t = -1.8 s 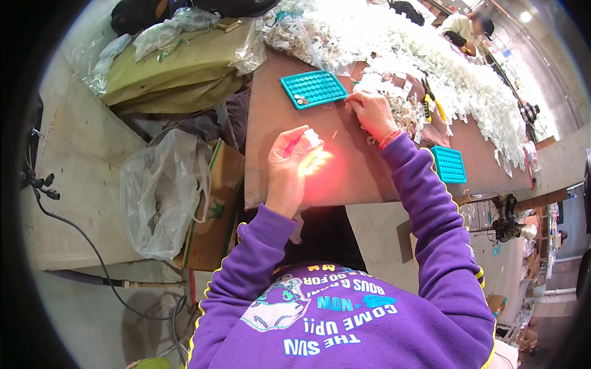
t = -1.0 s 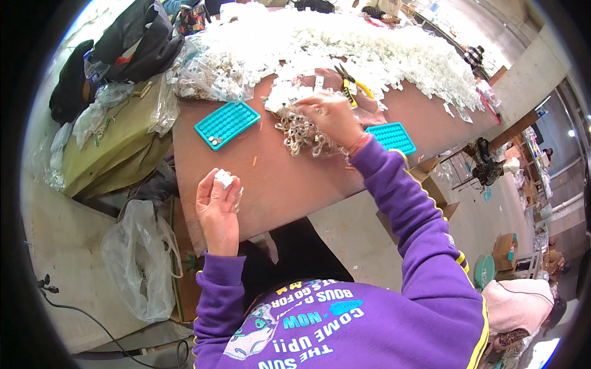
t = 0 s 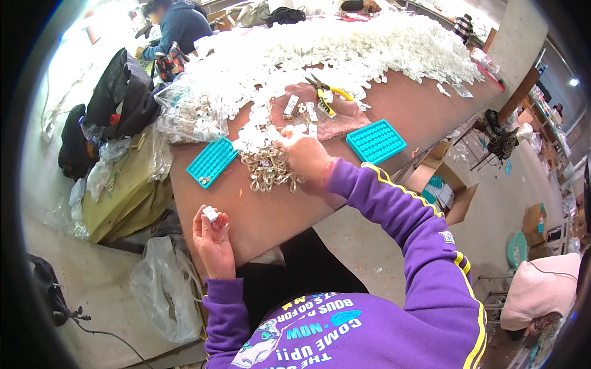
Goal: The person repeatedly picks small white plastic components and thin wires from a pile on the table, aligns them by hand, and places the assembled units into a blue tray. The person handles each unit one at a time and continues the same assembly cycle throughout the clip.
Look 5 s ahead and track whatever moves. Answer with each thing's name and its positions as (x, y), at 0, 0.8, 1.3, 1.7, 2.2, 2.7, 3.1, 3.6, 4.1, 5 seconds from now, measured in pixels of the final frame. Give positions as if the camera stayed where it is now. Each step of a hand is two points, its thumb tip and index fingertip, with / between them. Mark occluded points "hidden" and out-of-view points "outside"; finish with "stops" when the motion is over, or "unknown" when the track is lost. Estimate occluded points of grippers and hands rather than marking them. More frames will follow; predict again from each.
small white battery case with LED wire: (211, 214) (218, 218) (217, 216) (218, 215) (261, 177) (284, 150) (277, 158) (245, 202) (214, 206) (218, 210)
tangled bunch of wires and white cases: (270, 152) (273, 152) (263, 161) (274, 140) stops
handful of clear plastic tabs: hidden hidden hidden hidden hidden hidden (302, 96) (209, 196) (223, 180) (204, 196)
left hand: (202, 218)/(204, 207) (208, 221)/(211, 212) (208, 219)/(211, 209) (209, 218)/(212, 209) (255, 178)/(256, 171) (284, 146)/(283, 143) (274, 155)/(275, 153) (239, 201)/(242, 194) (206, 209)/(209, 201) (207, 215)/(213, 205)
right hand: (290, 149)/(277, 138) (291, 126)/(286, 121) (291, 127)/(274, 118) (293, 125)/(305, 110) (312, 109)/(317, 109) (309, 107)/(314, 108) (309, 83)/(309, 92) (232, 168)/(238, 178) (243, 168)/(249, 168) (246, 150)/(247, 162)

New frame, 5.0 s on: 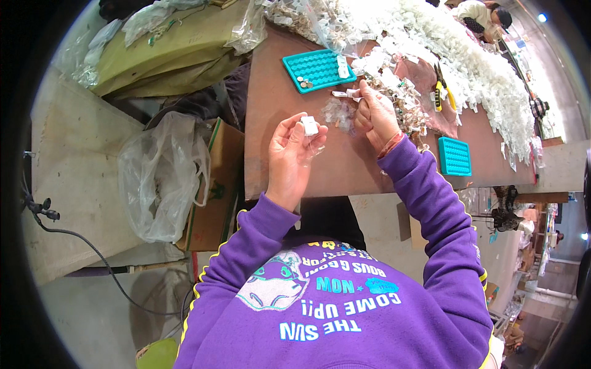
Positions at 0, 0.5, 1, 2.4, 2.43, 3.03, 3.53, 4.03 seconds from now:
small white battery case with LED wire: (309, 125) (312, 127) (312, 127) (320, 130) (321, 130) (325, 134) (327, 131) (329, 130)
left hand: (296, 124)/(304, 115) (299, 125)/(306, 117) (299, 125)/(307, 116) (307, 125)/(316, 119) (308, 126)/(317, 120) (313, 128)/(321, 122) (316, 128)/(321, 120) (320, 129)/(323, 120)
right hand: (364, 85)/(356, 96) (375, 83)/(351, 89) (349, 103)/(345, 85) (336, 123)/(336, 117) (336, 124)/(336, 119) (338, 130)/(341, 124) (339, 127)/(341, 121) (339, 125)/(343, 119)

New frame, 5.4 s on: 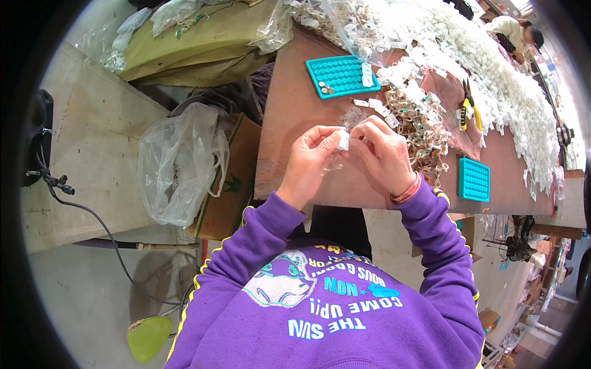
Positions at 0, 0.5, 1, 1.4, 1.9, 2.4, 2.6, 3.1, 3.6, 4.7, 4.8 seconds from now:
small white battery case with LED wire: (343, 141) (342, 142) (356, 163) hidden hidden hidden hidden hidden hidden hidden hidden
open white hinged battery case: (367, 75) (367, 75) (367, 75) (367, 75) (358, 64) (338, 84) (381, 84) (368, 89) (356, 97) (335, 129) (334, 129)
small coiled wire bundle: hidden hidden hidden hidden (401, 188) (401, 188) (401, 188) (401, 188) (401, 188) (400, 188) (405, 171)
left hand: (333, 134)/(341, 131) (335, 135)/(342, 133) (353, 165)/(355, 156) (391, 41)/(392, 27) (364, 72)/(353, 66) (358, 91)/(356, 87) (388, 94)/(378, 85) (373, 87)/(369, 89) (357, 95)/(361, 76) (331, 134)/(343, 123) (329, 133)/(340, 123)
right hand: (355, 142)/(358, 139) (352, 144)/(354, 138) (364, 125)/(367, 121) (363, 130)/(368, 128) (383, 108)/(380, 108) (386, 127)/(385, 127) (382, 129)/(382, 122) (402, 116)/(388, 111) (394, 112)/(378, 121) (411, 184)/(406, 178) (413, 170)/(411, 163)

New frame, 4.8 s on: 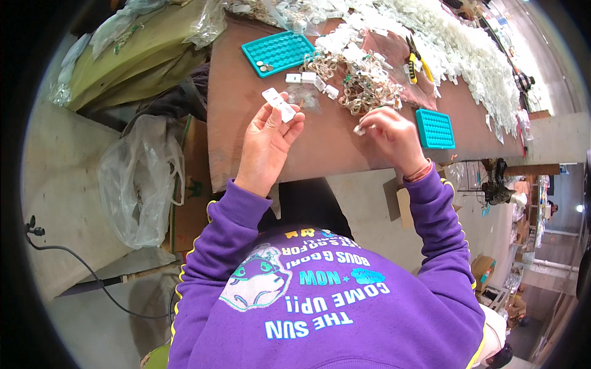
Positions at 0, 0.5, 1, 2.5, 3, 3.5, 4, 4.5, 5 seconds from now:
open white hinged battery case: (279, 104) (277, 104) (277, 105) (271, 103) (298, 110) stops
coiled LED wire with green circuit board: hidden (364, 79) (388, 62) (321, 141) (330, 152) (328, 149) (330, 143) (328, 146) (315, 128)
small coiled wire bundle: (360, 130) (314, 115) stops
left hand: (275, 109)/(284, 97) (273, 111)/(281, 100) (272, 112)/(281, 101) (257, 110)/(280, 98) (283, 115)/(304, 110) (284, 112)/(302, 106) (292, 114)/(296, 108) (297, 121)/(294, 113) (290, 118)/(289, 115)
right hand: (369, 129)/(366, 122) (379, 69)/(380, 64) (386, 65)/(384, 60) (321, 138)/(324, 127) (316, 137)/(324, 133) (324, 135)/(322, 122) (321, 115)/(315, 114) (311, 123)/(310, 124) (308, 109)/(301, 117)

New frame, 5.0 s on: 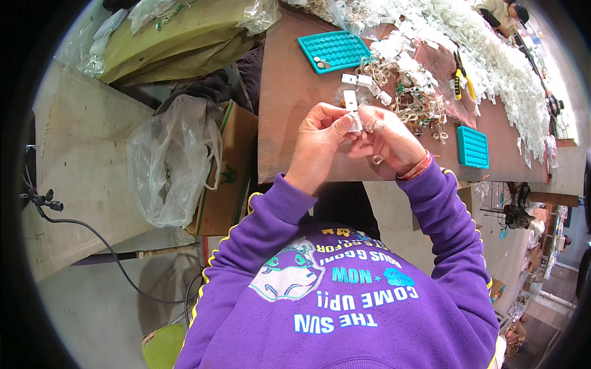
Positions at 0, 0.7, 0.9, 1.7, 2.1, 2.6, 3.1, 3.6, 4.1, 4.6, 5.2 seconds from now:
open white hinged battery case: (353, 111) (347, 110) (345, 108) (345, 111) (343, 108) stops
coiled LED wire with green circuit board: (368, 132) (368, 129) (361, 144) (354, 135) (352, 141) (350, 148) (348, 145) (351, 146) (357, 147) (364, 148) (364, 144)
left hand: (346, 119)/(345, 115) (342, 111)/(341, 114) (339, 110)/(338, 112) (342, 110)/(339, 115) (341, 111)/(337, 113) (340, 111)/(333, 112) (345, 114)/(336, 113) (341, 112)/(332, 112) (345, 115)/(336, 115) unknown
right hand: (364, 113)/(355, 119) (375, 136)/(374, 128) (362, 155)/(359, 147) (354, 127)/(358, 123) (355, 122)/(358, 121) (351, 137)/(353, 135) (356, 128)/(357, 124) (347, 134)/(348, 130) (355, 133)/(358, 129) (361, 129)/(362, 125) (355, 131)/(358, 128)

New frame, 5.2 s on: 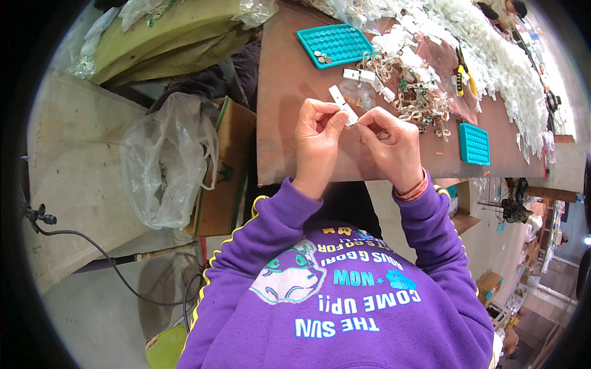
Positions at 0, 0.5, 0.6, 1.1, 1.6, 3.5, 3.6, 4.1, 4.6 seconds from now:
open white hinged battery case: (343, 105) (336, 99) (337, 98) (320, 92) (322, 86) (324, 87) (324, 86) (325, 85) (336, 91)
coiled LED wire with green circuit board: (368, 143) (368, 139) (365, 136) (346, 133) (347, 128) (346, 131) (346, 131) (346, 128) (347, 138)
silver button batteries: (319, 56) (319, 56) (319, 56) (319, 56) (320, 54) (319, 55) (318, 55) (334, 56) (338, 94)
left hand: (344, 112)/(336, 111) (329, 103)/(328, 105) (329, 102)/(328, 104) (308, 96)/(314, 95) (310, 93)/(313, 90) (312, 91)/(318, 89) (312, 91)/(318, 89) (313, 91)/(318, 87) (326, 96)/(329, 93)
right hand: (359, 129)/(361, 126) (352, 130)/(356, 129) (350, 129)/(353, 126) (332, 55)/(334, 52) (330, 51)/(328, 48) (325, 52)/(323, 45) (319, 53)/(317, 48) (342, 60)/(342, 56) (345, 98)/(344, 89)

